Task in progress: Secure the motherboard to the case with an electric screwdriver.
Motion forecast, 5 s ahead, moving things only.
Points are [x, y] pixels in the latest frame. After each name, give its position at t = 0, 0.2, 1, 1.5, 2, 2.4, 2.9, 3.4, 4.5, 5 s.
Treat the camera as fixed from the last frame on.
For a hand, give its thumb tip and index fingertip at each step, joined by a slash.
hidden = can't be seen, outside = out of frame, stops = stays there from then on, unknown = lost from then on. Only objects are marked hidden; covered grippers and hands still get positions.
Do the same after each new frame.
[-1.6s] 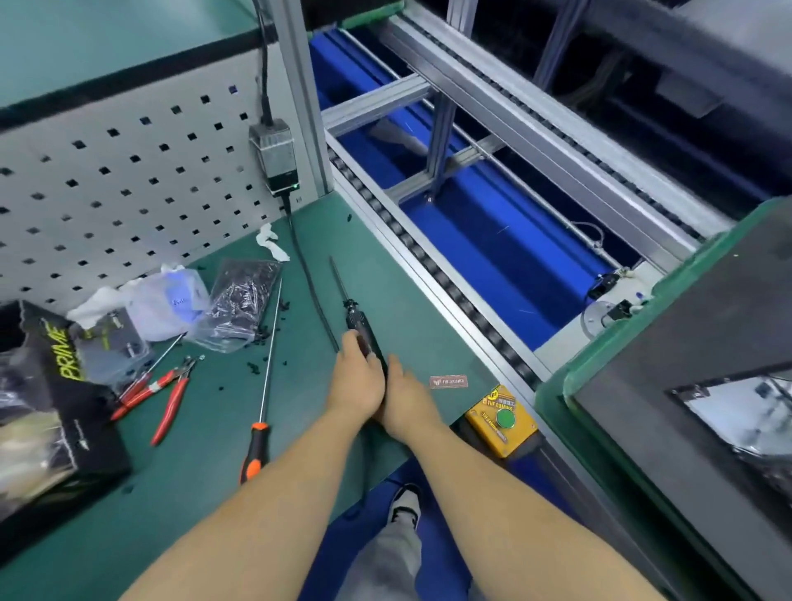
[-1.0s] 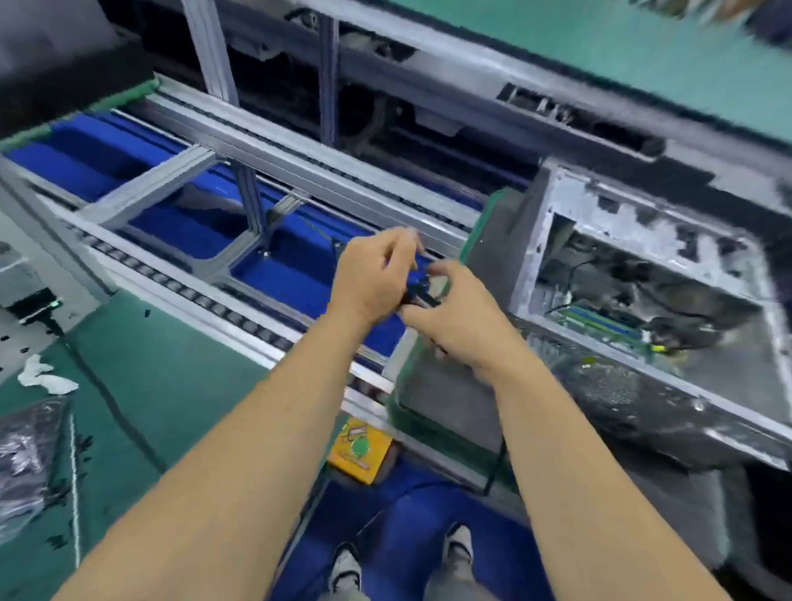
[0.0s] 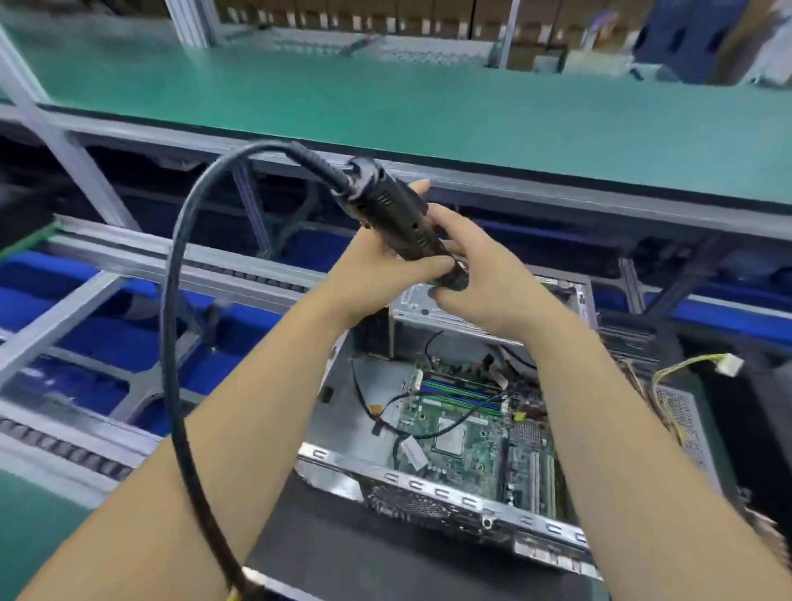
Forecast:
black corded electric screwdriver: [406, 226] [406, 188] [462, 250] [493, 256] [485, 255] [488, 262] [492, 256] [545, 280] [511, 264] [510, 283]
left hand: [439, 273]/[424, 196] [468, 245]/[454, 189] [445, 252]/[455, 256] [463, 357]/[472, 355] [466, 363]/[469, 357] [463, 366]/[469, 362] [447, 362]/[453, 362] [404, 369]/[412, 362] [403, 365]/[407, 364] [407, 372]/[408, 369]
right hand: [430, 292]/[409, 211] [425, 263]/[419, 220] [468, 262]/[477, 265] [494, 281]/[501, 273] [485, 279]/[493, 269] [485, 286]/[495, 277] [485, 286]/[502, 278] [538, 291]/[527, 302] [530, 257]/[541, 258] [519, 276]/[528, 280]

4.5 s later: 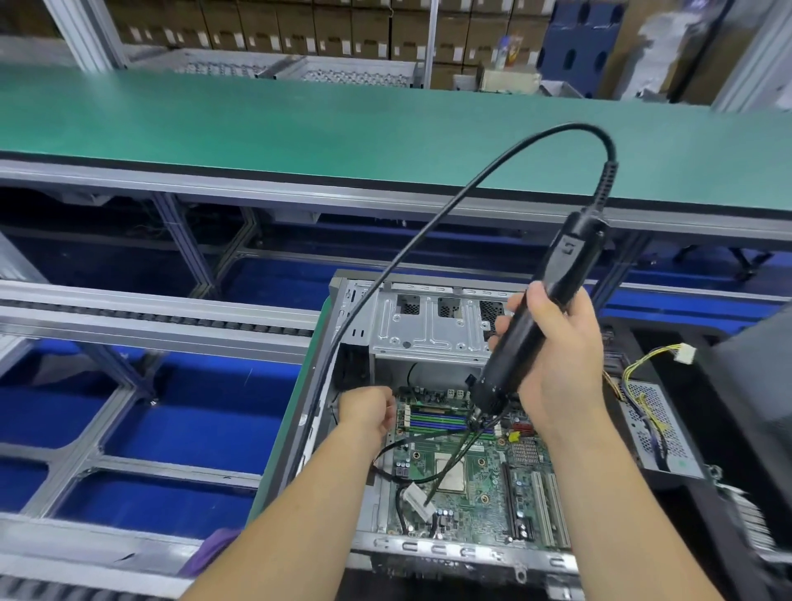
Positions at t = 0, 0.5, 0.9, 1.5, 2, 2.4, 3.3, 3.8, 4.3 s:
black corded electric screwdriver: [540, 316] [539, 331] [600, 316] [565, 331] [558, 327] [559, 332] [560, 340] [571, 334] [590, 349]
left hand: [388, 405]/[392, 403] [393, 412]/[394, 409] [400, 416]/[402, 412] [403, 418]/[408, 412] [405, 417]/[408, 410] [402, 420]/[408, 412] [403, 409]/[407, 409] [444, 431]/[444, 441] [443, 291]/[451, 295]
right hand: [524, 288]/[532, 287] [512, 308]/[524, 312] [556, 297]/[554, 305] [528, 316]/[548, 316] [518, 312]/[544, 315] [521, 314]/[543, 319] [523, 333]/[539, 330] [534, 321]/[554, 323] [549, 334]/[565, 337]

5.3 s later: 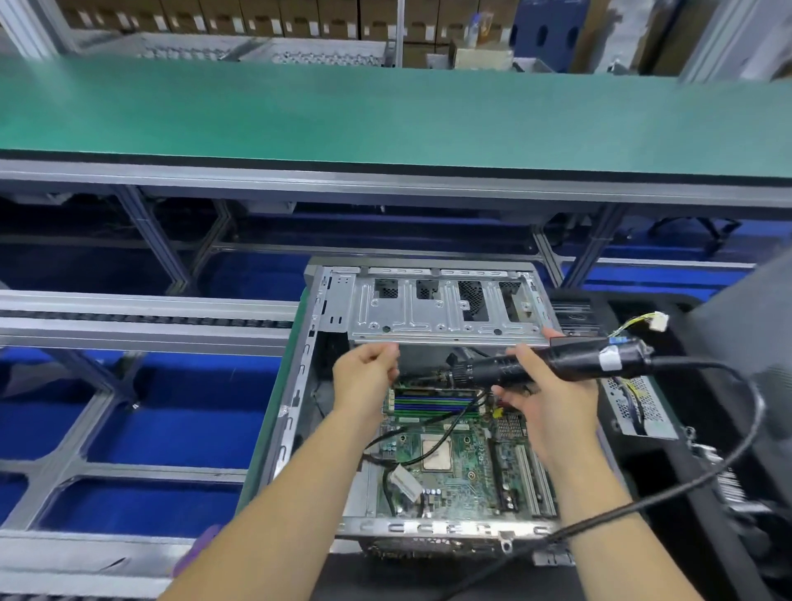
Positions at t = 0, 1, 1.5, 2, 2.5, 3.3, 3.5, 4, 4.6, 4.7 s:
black corded electric screwdriver: [548, 363] [556, 374] [555, 374] [554, 374] [544, 369] [502, 336] [495, 332] [489, 335] [505, 337] [509, 338]
left hand: [393, 355]/[396, 353] [383, 399]/[390, 394] [384, 399]/[388, 396] [385, 397]/[389, 394] [382, 379]/[385, 381] [388, 375]/[397, 378] [388, 376]/[398, 378] [376, 399]/[380, 394] [359, 389]/[365, 397] [354, 394]/[364, 396]
right hand: [516, 353]/[535, 328] [529, 358]/[536, 360] [530, 358]/[535, 359] [531, 359]/[537, 360] [512, 353]/[524, 351] [471, 345]/[492, 295] [464, 336]/[484, 297] [458, 339]/[474, 309] [470, 336]/[481, 312] [478, 341]/[493, 315]

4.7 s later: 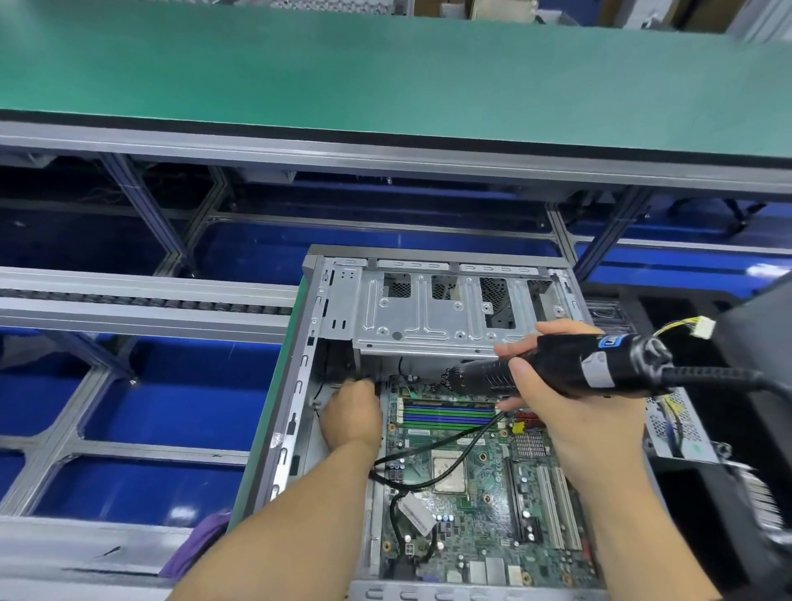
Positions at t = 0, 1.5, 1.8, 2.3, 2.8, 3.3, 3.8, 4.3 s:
black corded electric screwdriver: [556, 368] [581, 390] stops
left hand: [359, 399]/[370, 401] [374, 406]/[386, 398] [381, 394]/[389, 391] [388, 394]/[391, 392] [388, 394]/[387, 390] [385, 393]/[386, 389] [383, 393]/[387, 386] [377, 393]/[385, 386]
right hand: [517, 370]/[535, 336] [557, 376]/[583, 354] [557, 374]/[581, 355] [561, 372]/[580, 350] stops

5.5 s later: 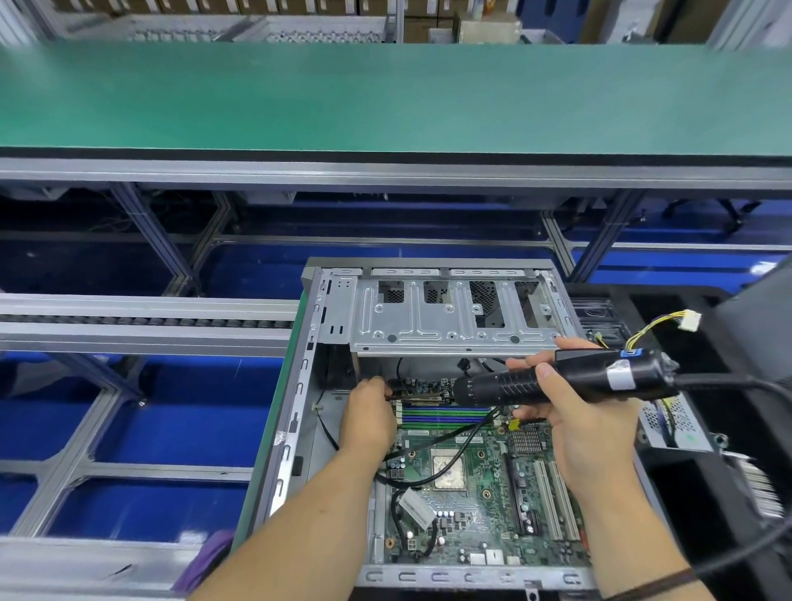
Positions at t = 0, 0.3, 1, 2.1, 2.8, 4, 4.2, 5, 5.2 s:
left hand: [373, 404]/[385, 394] [374, 403]/[384, 394] [379, 397]/[384, 393] [383, 401]/[389, 401] [386, 402]/[387, 392] [401, 388]/[404, 386] [403, 386]/[405, 387] [414, 399]/[427, 392] [420, 382]/[441, 380]
right hand: [541, 372]/[556, 344] [541, 371]/[556, 345] [542, 370]/[558, 345] [550, 361]/[575, 341] [556, 359]/[574, 339] [549, 363]/[568, 342] stops

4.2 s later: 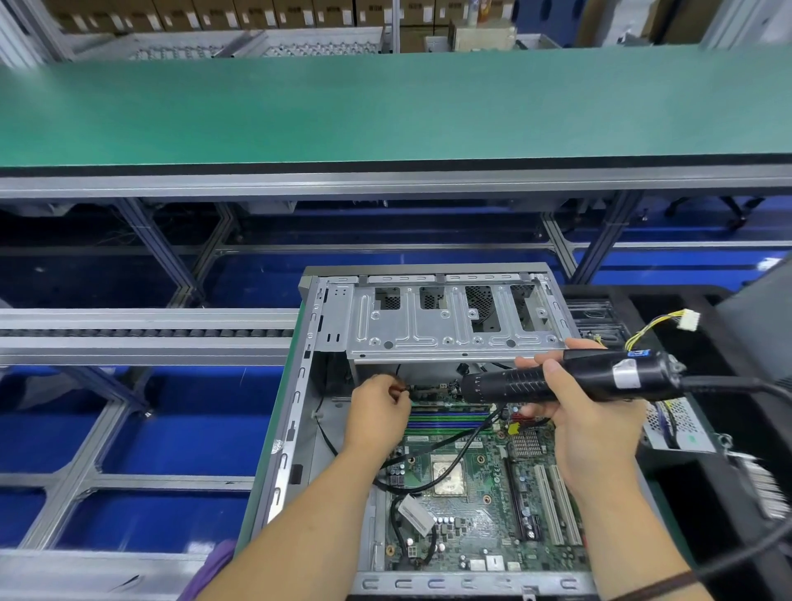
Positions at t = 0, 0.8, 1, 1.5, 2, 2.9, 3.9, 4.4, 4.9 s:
black corded electric screwdriver: [566, 378] [566, 380] [566, 380] [563, 382] [567, 384] [579, 384] stops
left hand: [402, 393]/[404, 393] [412, 405]/[425, 398] [418, 388]/[439, 386] [462, 405]/[460, 378] [453, 396]/[454, 380] [418, 397]/[418, 383] [387, 404]/[380, 391] [392, 401]/[394, 396] [395, 402]/[397, 395]
right hand: [546, 365]/[566, 343] [543, 365]/[565, 345] [544, 366]/[565, 347] [541, 367]/[563, 348] [545, 367]/[566, 349] [559, 366]/[583, 349] [564, 364]/[589, 347] [565, 363]/[587, 347] [559, 364]/[581, 347]

